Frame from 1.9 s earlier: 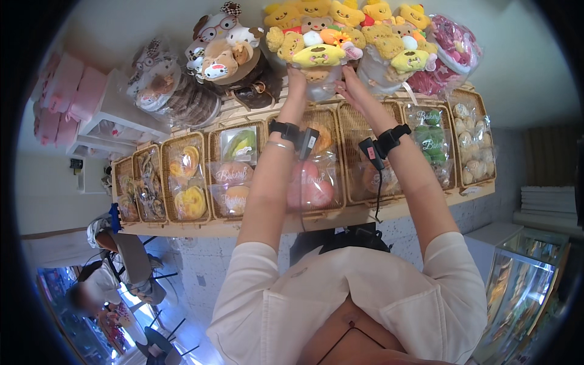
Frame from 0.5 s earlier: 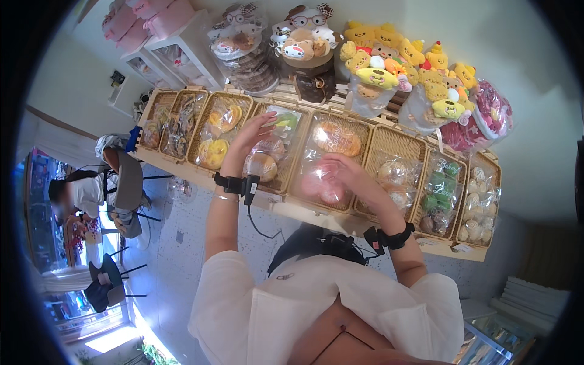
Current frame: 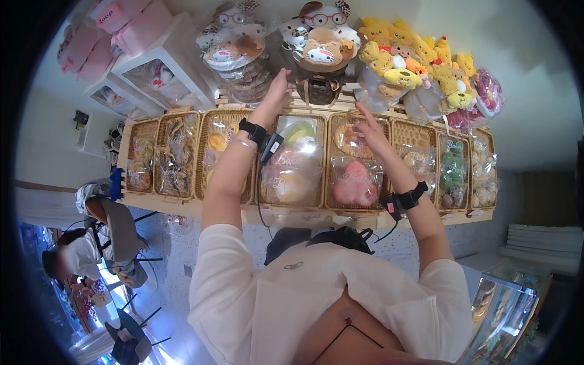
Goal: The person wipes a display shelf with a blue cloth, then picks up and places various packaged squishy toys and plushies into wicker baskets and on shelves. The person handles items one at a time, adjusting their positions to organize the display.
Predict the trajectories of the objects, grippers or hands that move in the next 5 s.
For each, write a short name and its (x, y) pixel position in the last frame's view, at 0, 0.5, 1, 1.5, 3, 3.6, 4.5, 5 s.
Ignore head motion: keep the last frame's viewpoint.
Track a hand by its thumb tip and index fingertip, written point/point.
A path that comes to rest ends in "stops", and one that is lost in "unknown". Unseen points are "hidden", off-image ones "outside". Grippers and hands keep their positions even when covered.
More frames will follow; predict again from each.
left hand: (283, 70)/(289, 72) (296, 54)/(309, 56) (293, 53)/(307, 56) (292, 50)/(307, 52) (290, 36)/(289, 35) (273, 90)/(285, 88) (199, 139)/(201, 126) (221, 68)/(226, 66)
right hand: (357, 120)/(357, 105) (356, 63)/(346, 68) (355, 63)/(344, 68) (353, 65)/(345, 68) (364, 40)/(360, 40) (357, 106)/(347, 102) (322, 173)/(312, 168) (294, 76)/(297, 75)

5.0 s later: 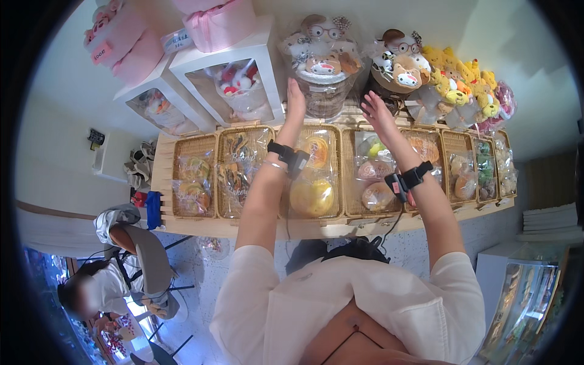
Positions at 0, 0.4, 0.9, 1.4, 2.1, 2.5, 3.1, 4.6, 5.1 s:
cellophane-wrapped plush bouquet: (322, 66) (331, 66) (324, 67) (321, 70) (318, 71) (324, 66) (303, 70) stops
pink Loopy plush bouquet: (214, 16) (214, 16) (214, 16) (214, 16) (214, 16) (214, 16) (214, 16) outside outside
left hand: (296, 81)/(294, 79) (300, 84)/(301, 83) (299, 90)/(304, 89) (290, 88)/(293, 88) (290, 95)/(289, 95) (295, 81)/(305, 79) (304, 95)/(293, 88) (221, 13)/outside (220, 13)/outside
right hand: (377, 94)/(369, 93) (358, 86)/(348, 88) (347, 86)/(341, 84) (355, 91)/(352, 88) (352, 89)/(350, 88) (354, 86)/(347, 83) (362, 82)/(358, 80) (225, 1)/outside (227, 9)/outside

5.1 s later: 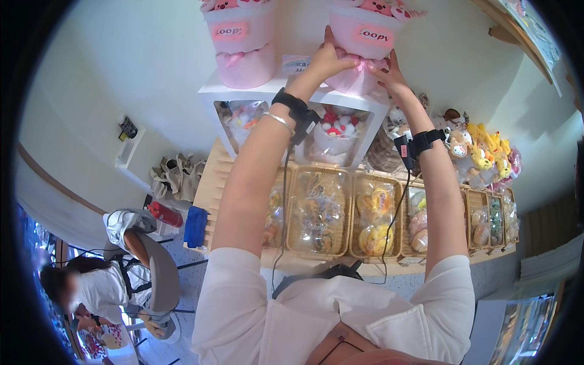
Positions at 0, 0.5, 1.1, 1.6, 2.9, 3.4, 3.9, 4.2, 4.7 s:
pink Loopy plush bouquet: (241, 38) (241, 38) (248, 35) (249, 34) (247, 56) stops
small price sign: (296, 65) (296, 65) (296, 65) (296, 65) (309, 63) (309, 74) (298, 76) stops
white window gift box: (241, 117) (241, 117) (241, 117) (241, 117) (241, 117) (241, 117) (241, 117) (251, 124) (254, 120)
left hand: (359, 63)/(332, 26) (244, 73)/(208, 58) (254, 79)/(221, 52) (255, 79)/(219, 55) (246, 245)/(245, 228) (239, 242)/(241, 232) (229, 185)/(218, 169) (233, 139)/(212, 129) (243, 131)/(225, 123)
right hand: (368, 63)/(390, 46) (317, 98)/(328, 69) (261, 70)/(285, 36) (260, 70)/(284, 35) (310, 55)/(311, 50) (304, 64)/(308, 63) (305, 105)/(310, 110) (273, 145)/(272, 146) (280, 142)/(278, 141)

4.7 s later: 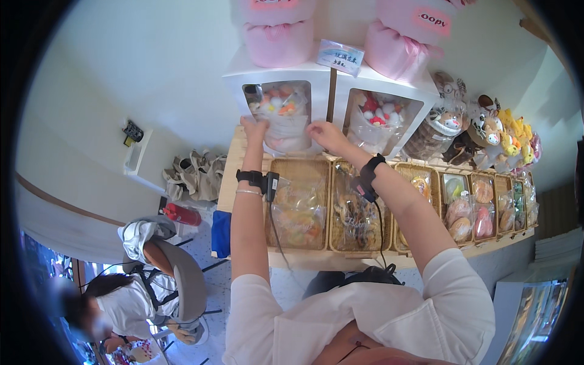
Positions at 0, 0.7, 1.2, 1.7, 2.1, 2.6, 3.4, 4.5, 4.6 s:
white window gift box: (279, 109) (276, 112) (267, 107) stops
left hand: (267, 122)/(242, 115) (260, 126)/(238, 116) (263, 107)/(263, 91) (313, 92)/(321, 87) (315, 88)/(324, 81) (318, 81)/(317, 58) (317, 86)/(315, 58) (294, 156)/(301, 138) (285, 173)/(292, 156)
right hand: (311, 132)/(308, 131) (335, 144)/(330, 142) (381, 88)/(377, 76) (349, 53)/(337, 45) (348, 54)/(335, 44) (357, 56)/(350, 37) (383, 81)/(378, 57) (430, 164)/(429, 150) (428, 182)/(423, 172)

